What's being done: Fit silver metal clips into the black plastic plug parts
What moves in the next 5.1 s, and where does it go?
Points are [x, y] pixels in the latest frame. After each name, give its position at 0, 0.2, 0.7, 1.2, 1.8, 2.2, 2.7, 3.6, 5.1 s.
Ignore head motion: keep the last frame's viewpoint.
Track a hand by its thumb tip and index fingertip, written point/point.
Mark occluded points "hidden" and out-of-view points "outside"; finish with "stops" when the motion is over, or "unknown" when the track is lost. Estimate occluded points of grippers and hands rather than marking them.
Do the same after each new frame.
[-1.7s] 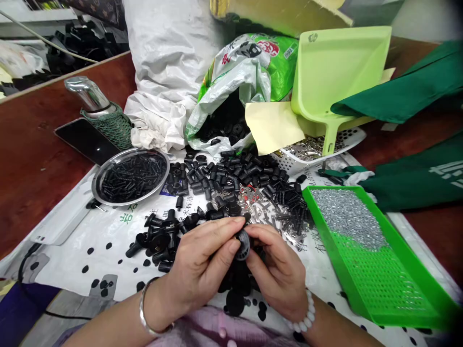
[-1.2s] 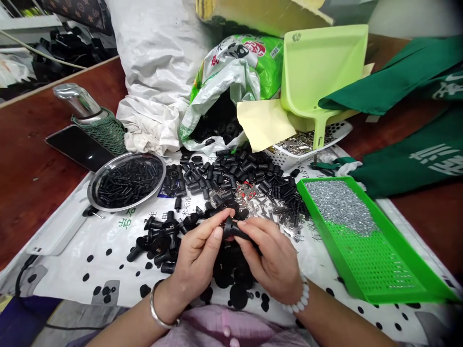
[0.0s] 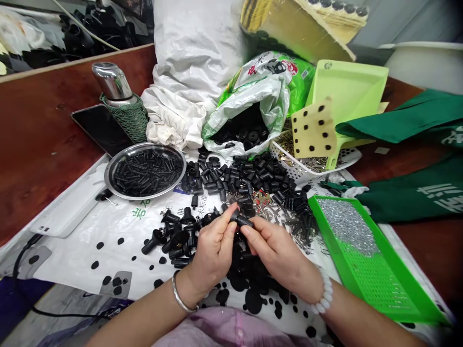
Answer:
black plastic plug assembly: [241, 220] [236, 220] [225, 211] [213, 225] hidden hidden hidden hidden hidden
silver metal clip: hidden hidden hidden hidden hidden hidden [287, 213] [289, 215] [265, 240]
round black plastic plug cap: hidden hidden hidden hidden hidden hidden [210, 164] [234, 186] [257, 228]
left hand: [233, 225]/[237, 204] [231, 222]/[235, 203] [217, 217]/[221, 197] [206, 228]/[212, 209] [192, 219]/[196, 204] [204, 194]/[204, 185] [215, 167]/[213, 162] [236, 178]/[243, 186] [258, 229]/[262, 219]
right hand: [244, 226]/[247, 242] [237, 226]/[243, 232] [225, 214]/[228, 230] [288, 208]/[291, 224] [264, 208]/[267, 211] [274, 207]/[270, 210] [295, 217]/[289, 220] [303, 218]/[297, 218] [273, 252]/[270, 253]

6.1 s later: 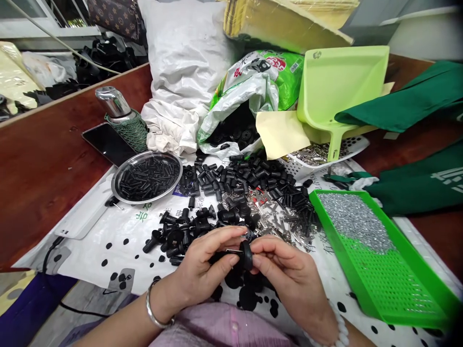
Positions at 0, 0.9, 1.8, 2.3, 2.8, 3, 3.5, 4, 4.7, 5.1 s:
silver metal clip: [234, 252] [242, 246] [239, 242] [237, 245] [238, 242] [238, 241] [237, 243] [269, 219] [257, 225] [242, 248]
round black plastic plug cap: [246, 255] [238, 246] [237, 243] [235, 246] [235, 244] [236, 242] [233, 245] [277, 222] [266, 229] [253, 254]
black plastic plug sleeve: hidden hidden hidden hidden hidden hidden hidden [194, 193] [218, 227] [221, 251]
left hand: [233, 257]/[245, 229] [225, 245]/[235, 239] [229, 245]/[235, 247] [227, 246]/[233, 248] [229, 243]/[239, 243] [229, 243]/[238, 243] [227, 246]/[236, 243] [185, 201]/[198, 201] [220, 232]/[228, 219] [224, 258]/[237, 241]
right hand: [253, 255]/[251, 257] [234, 257]/[236, 235] [238, 259]/[231, 234] [228, 257]/[227, 232] [220, 264]/[233, 235] [237, 262]/[243, 222] [244, 246]/[238, 243] [283, 224]/[283, 222] [275, 232]/[274, 228] [269, 255]/[257, 254]

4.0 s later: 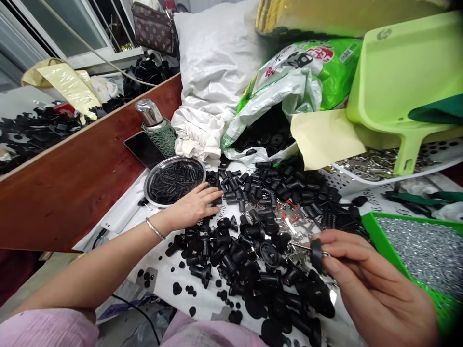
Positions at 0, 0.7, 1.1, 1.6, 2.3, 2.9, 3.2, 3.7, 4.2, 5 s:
silver metal clip: [305, 249] [289, 255] [270, 284] [261, 288] hidden hidden hidden hidden hidden hidden
round black plastic plug cap: [317, 254] [301, 263] [284, 295] [272, 294] [254, 285] [254, 295] [251, 292] [250, 280] [250, 263] [249, 261]
black plastic plug sleeve: [216, 200] [241, 248] [243, 278] [245, 284] [240, 281] [240, 289] [238, 285] [237, 279] [241, 263] [241, 260]
left hand: [207, 209]/[220, 209] [242, 253]/[252, 240] [247, 288]/[262, 270] [248, 291]/[265, 284] [239, 287]/[254, 285] [239, 292]/[250, 297] [237, 284]/[253, 280] [240, 281]/[250, 288] [235, 269]/[246, 252] [235, 265]/[246, 255]
right hand: [326, 259]/[326, 257] [314, 269]/[313, 266] [306, 302]/[290, 299] [295, 302]/[280, 299] [267, 307]/[248, 274] [263, 309]/[243, 273] [260, 304]/[241, 265] [259, 294]/[238, 258] [252, 270]/[241, 248] [250, 268]/[242, 246]

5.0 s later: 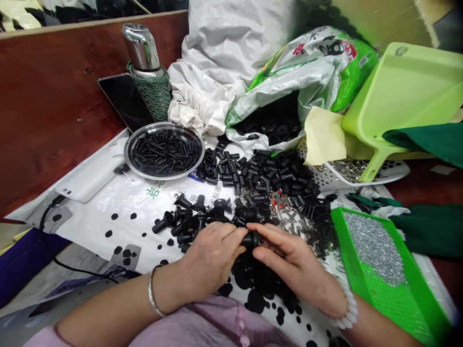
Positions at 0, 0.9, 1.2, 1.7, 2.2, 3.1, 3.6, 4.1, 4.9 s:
silver metal clip: hidden [275, 244] [270, 248] [270, 266] [262, 288] hidden hidden hidden hidden
round black plastic plug cap: [254, 241] [274, 246] [271, 253] [273, 273] [266, 299] [254, 278] [262, 261] [251, 228] [252, 220]
black plastic plug sleeve: [245, 240] hidden hidden hidden hidden hidden hidden [260, 238] [260, 228]
left hand: [241, 245]/[248, 236] [254, 250]/[270, 233] [250, 278]/[255, 208] [282, 295]/[315, 258] [270, 301]/[325, 296] [250, 278]/[292, 269] [244, 269]/[274, 250] [244, 234]/[256, 217] [243, 226]/[254, 210]
right hand: [255, 248]/[246, 227] [275, 256]/[264, 233] [273, 253]/[260, 243] [272, 264]/[255, 268] [267, 275]/[251, 304] [266, 265]/[252, 267] [269, 256]/[254, 261] [258, 245]/[258, 234] [260, 234]/[254, 223]

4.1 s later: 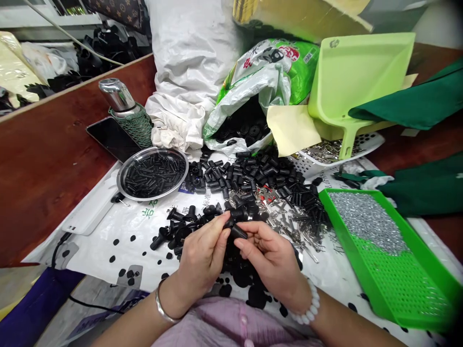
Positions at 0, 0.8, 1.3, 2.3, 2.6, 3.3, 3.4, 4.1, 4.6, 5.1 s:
round black plastic plug cap: [230, 227] [231, 219] [231, 217] [232, 231] [232, 226] [232, 215] [231, 215] [222, 208] [217, 201] [233, 222]
black plastic plug sleeve: [239, 233] [240, 224] [238, 223] [241, 235] [243, 230] [241, 223] [239, 222] [232, 216] [227, 209] [242, 226]
left hand: [225, 233]/[231, 215] [225, 226]/[231, 209] [227, 229]/[233, 210] [232, 237]/[236, 222] [227, 233]/[235, 214] [227, 224]/[233, 207] [227, 221]/[232, 208] [219, 217]/[222, 202] [214, 213]/[217, 196] [232, 235]/[233, 204]
right hand: [239, 240]/[238, 230] [240, 230]/[235, 221] [238, 224]/[234, 225] [245, 245]/[236, 225] [240, 236]/[233, 224] [242, 229]/[238, 217] [243, 230]/[240, 215] [234, 223]/[226, 216] [230, 216]/[222, 205] [245, 233]/[239, 216]

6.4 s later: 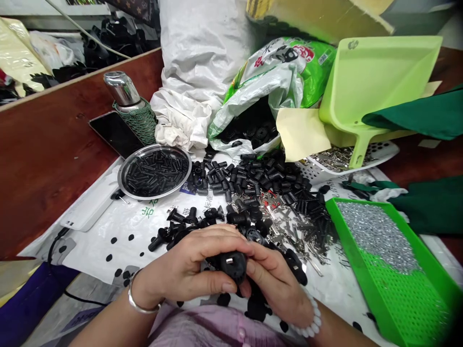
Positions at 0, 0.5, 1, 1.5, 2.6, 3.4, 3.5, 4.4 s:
round black plastic plug cap: [233, 265] [239, 257] [237, 241] [250, 235] [228, 230] hidden hidden hidden
black plastic plug sleeve: hidden hidden [244, 246] [257, 242] [240, 240] hidden hidden hidden
left hand: [239, 293]/[260, 251] [236, 259]/[257, 244] [235, 230]/[254, 226] [246, 223]/[265, 222] [221, 215]/[242, 219] [196, 212]/[202, 207] [200, 212]/[206, 208] [244, 230]/[239, 240]
right hand: [245, 262]/[235, 270] [246, 261]/[230, 250] [238, 251]/[230, 249] [261, 244]/[249, 232] [264, 249]/[256, 261] [271, 212]/[275, 216] [275, 210]/[276, 217] [260, 237]/[260, 245]

